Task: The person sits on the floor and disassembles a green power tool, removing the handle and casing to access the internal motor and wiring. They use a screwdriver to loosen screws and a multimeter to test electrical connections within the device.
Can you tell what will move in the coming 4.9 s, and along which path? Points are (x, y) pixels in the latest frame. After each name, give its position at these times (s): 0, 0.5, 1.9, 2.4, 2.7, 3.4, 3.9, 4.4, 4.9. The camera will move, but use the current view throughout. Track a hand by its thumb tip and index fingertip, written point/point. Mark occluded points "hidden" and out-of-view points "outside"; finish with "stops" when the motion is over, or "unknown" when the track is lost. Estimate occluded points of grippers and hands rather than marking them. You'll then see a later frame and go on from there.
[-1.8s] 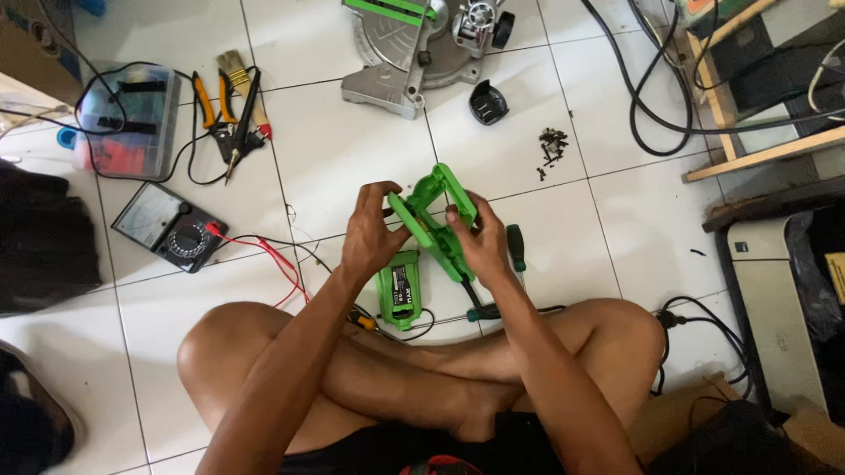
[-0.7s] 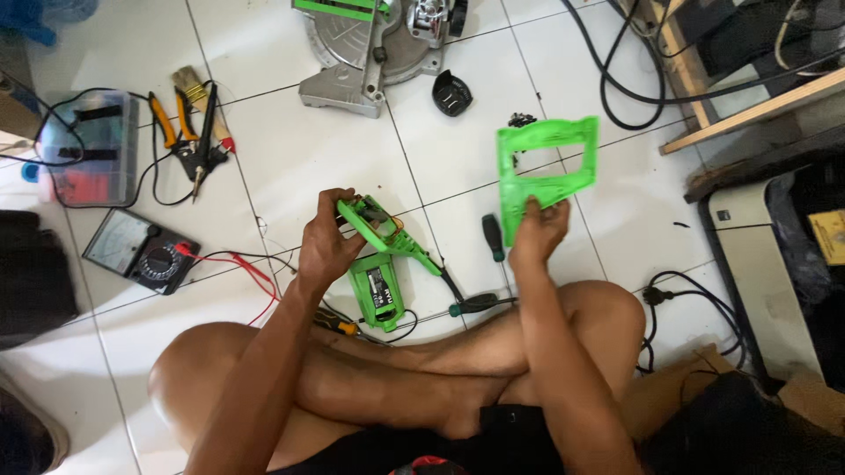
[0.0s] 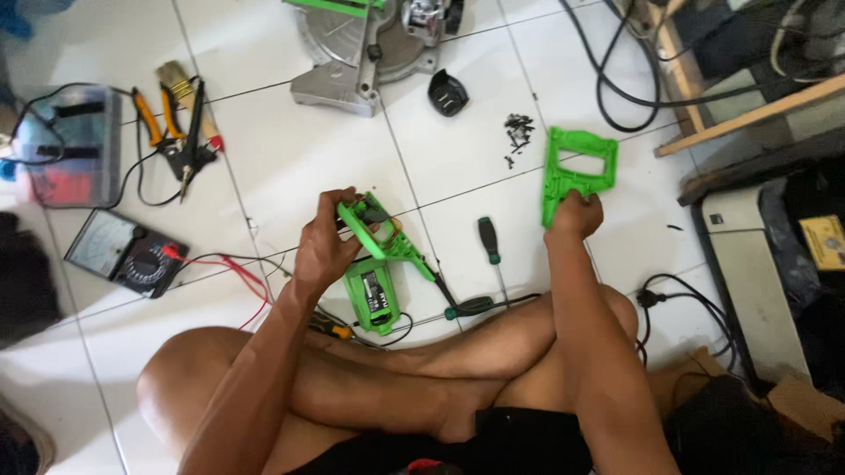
black trigger lever: hidden hidden (361, 247) (331, 249) (336, 246) (166, 177) (212, 188) (248, 199) (308, 225)
left hand: (375, 227)/(348, 199) (385, 233)/(359, 207) (348, 259)/(339, 219) (327, 262)/(323, 232) (328, 253)/(328, 237) (198, 200)/(169, 183) (236, 196)/(233, 178) (236, 199)/(268, 187) (307, 230)/(327, 203)
right hand: (573, 196)/(574, 195) (403, 285)/(420, 220) (424, 251)/(426, 220) (427, 249)/(430, 217) (425, 250)/(430, 219) (291, 298)/(278, 292) (269, 300)/(268, 293) (321, 249)/(317, 238) (327, 217)/(326, 213)

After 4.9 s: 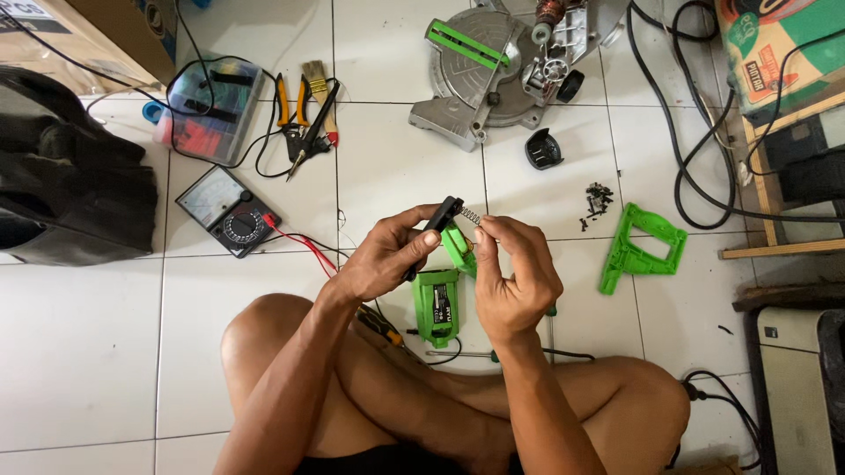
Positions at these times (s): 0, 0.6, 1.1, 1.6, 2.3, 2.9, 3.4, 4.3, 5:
black trigger lever: (434, 230) (447, 241) (480, 283) (599, 243) (573, 229) stops
small metal spring: (470, 215) (468, 225) (493, 253) (539, 247) (593, 239) stops
left hand: (435, 234)/(453, 215) (449, 240)/(468, 237) (497, 269)/(482, 298) (443, 209)/(457, 225) (438, 203)/(453, 217) (432, 201)/(446, 213) (424, 192)/(434, 204) (441, 195)/(412, 181) (450, 241)/(454, 215)
right hand: (482, 227)/(485, 224) (476, 232)/(493, 214) (505, 275)/(505, 259) (623, 252)/(638, 250) (577, 247)/(586, 249) (568, 247)/(573, 251) (573, 249)/(576, 252) (567, 246)/(567, 248) (486, 284)/(499, 265)

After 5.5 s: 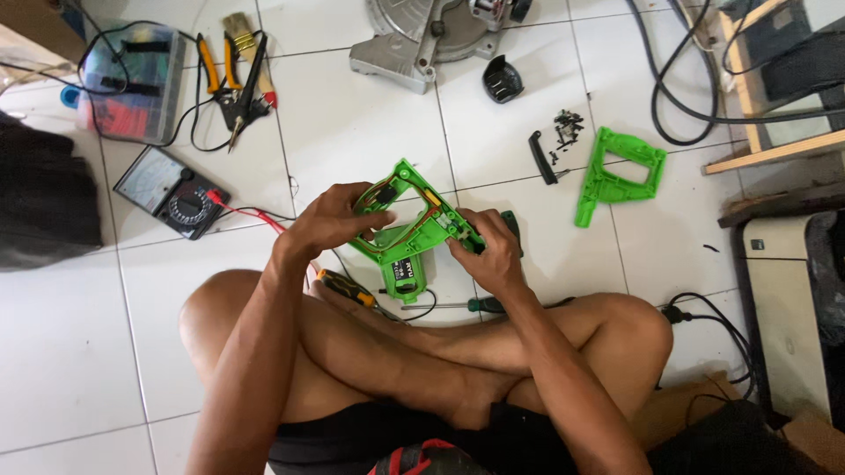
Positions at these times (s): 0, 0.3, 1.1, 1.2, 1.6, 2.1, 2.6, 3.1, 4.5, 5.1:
green handle half with wiring: (411, 218) (401, 216) (388, 209) (387, 212) (388, 217) (406, 215) (414, 215) (418, 215) (404, 209) (400, 210)
green motor housing: (403, 274) (403, 274) (420, 259) (425, 255) (430, 259) (442, 242) (441, 228) (439, 229) (419, 226) (419, 226)
left hand: (387, 221)/(390, 205) (390, 177)/(384, 197) (369, 168)/(372, 196) (370, 172)/(374, 201) (372, 177)/(375, 210) (381, 171)/(386, 203) (397, 172)/(395, 201) (401, 176)/(402, 202) (409, 207)/(399, 203) (413, 209)/(403, 200)
right hand: (451, 237)/(457, 210) (445, 229)/(463, 201) (409, 281)/(425, 226) (418, 277)/(432, 227) (439, 277)/(425, 232) (448, 253)/(443, 218) (450, 230)/(444, 219) (426, 226)/(435, 209) (433, 199)/(438, 202) (425, 192)/(426, 178)

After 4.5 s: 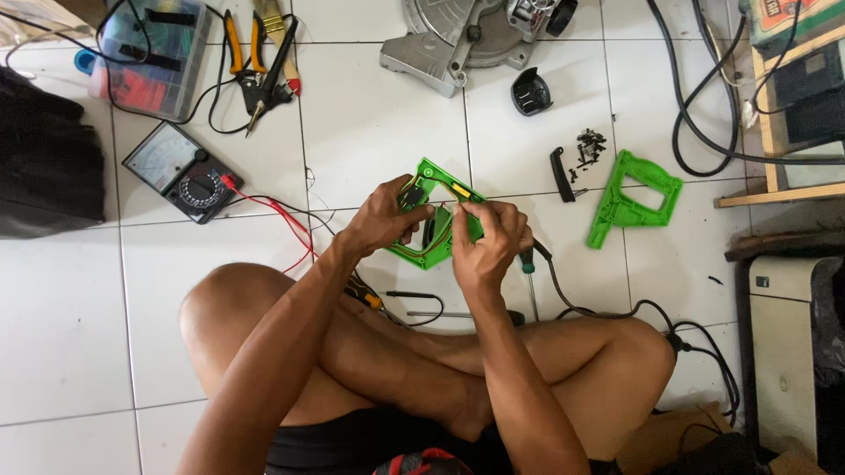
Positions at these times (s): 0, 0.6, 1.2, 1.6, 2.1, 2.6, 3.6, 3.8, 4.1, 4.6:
left hand: (432, 211)/(422, 206) (437, 213)/(426, 203) (428, 219)/(429, 205) (429, 218)/(428, 203) (432, 192)/(433, 203) (436, 210)/(430, 187) (426, 199)/(435, 179) stops
right hand: (458, 206)/(463, 209) (451, 198)/(455, 184) (452, 191)/(454, 186) (450, 194)/(453, 191) (447, 188)/(447, 186) (453, 197)/(454, 194) (457, 219)/(462, 215) (450, 234)/(449, 234) (466, 218)/(467, 212) (474, 203)/(471, 212)

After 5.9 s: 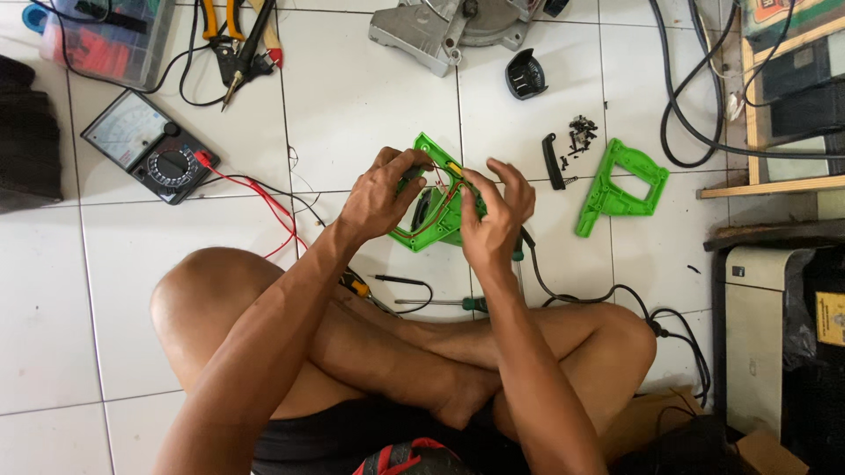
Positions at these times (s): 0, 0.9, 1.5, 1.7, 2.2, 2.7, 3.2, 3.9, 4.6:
left hand: (429, 180)/(437, 162) (418, 191)/(423, 193) (421, 191)/(412, 190) (433, 193)/(406, 186) (422, 164)/(402, 184) (415, 160)/(408, 180) (417, 164)/(407, 182) (417, 164)/(408, 181) (389, 141)/(404, 147)
right hand: (465, 189)/(465, 173) (457, 204)/(450, 202) (452, 215)/(447, 208) (463, 231)/(460, 223) (466, 237)/(465, 230) (462, 233)/(459, 224) (462, 233)/(459, 222) stops

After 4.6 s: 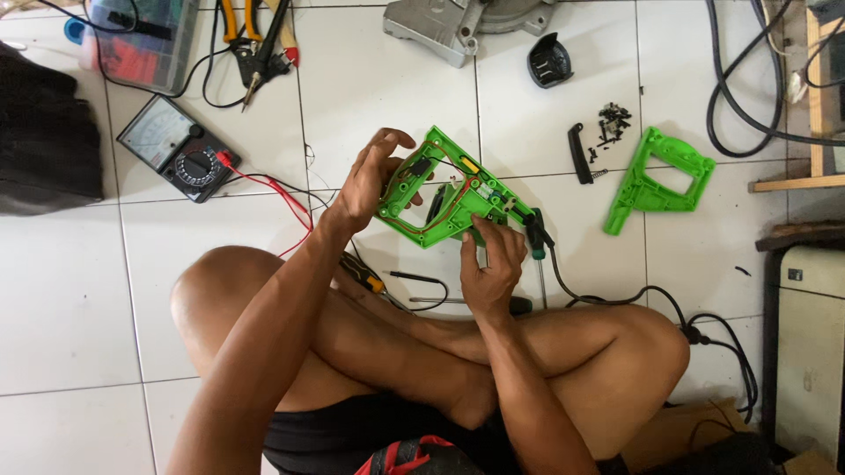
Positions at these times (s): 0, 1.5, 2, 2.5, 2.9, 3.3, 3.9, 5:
green handle half with wiring: (442, 191) (430, 188) (431, 188) (430, 190) (435, 192) (437, 186) (482, 134) (462, 168)
green motor housing: (453, 212) (453, 212) (453, 212) (453, 212) (453, 212) (453, 212) (460, 218) (451, 237)
left hand: (393, 139)/(412, 144) (391, 131)/(416, 146) (410, 147)/(418, 147) (410, 147)/(417, 147) (418, 153)/(419, 151) (397, 136)/(413, 152) (458, 217)/(450, 181) (450, 201)/(456, 200)
right hand: (471, 233)/(472, 216) (461, 196)/(462, 192) (471, 192)/(471, 191) (476, 193)/(474, 185) (478, 229)/(492, 180) (477, 209)/(490, 173) (496, 179)/(498, 191) (477, 204)/(483, 199)

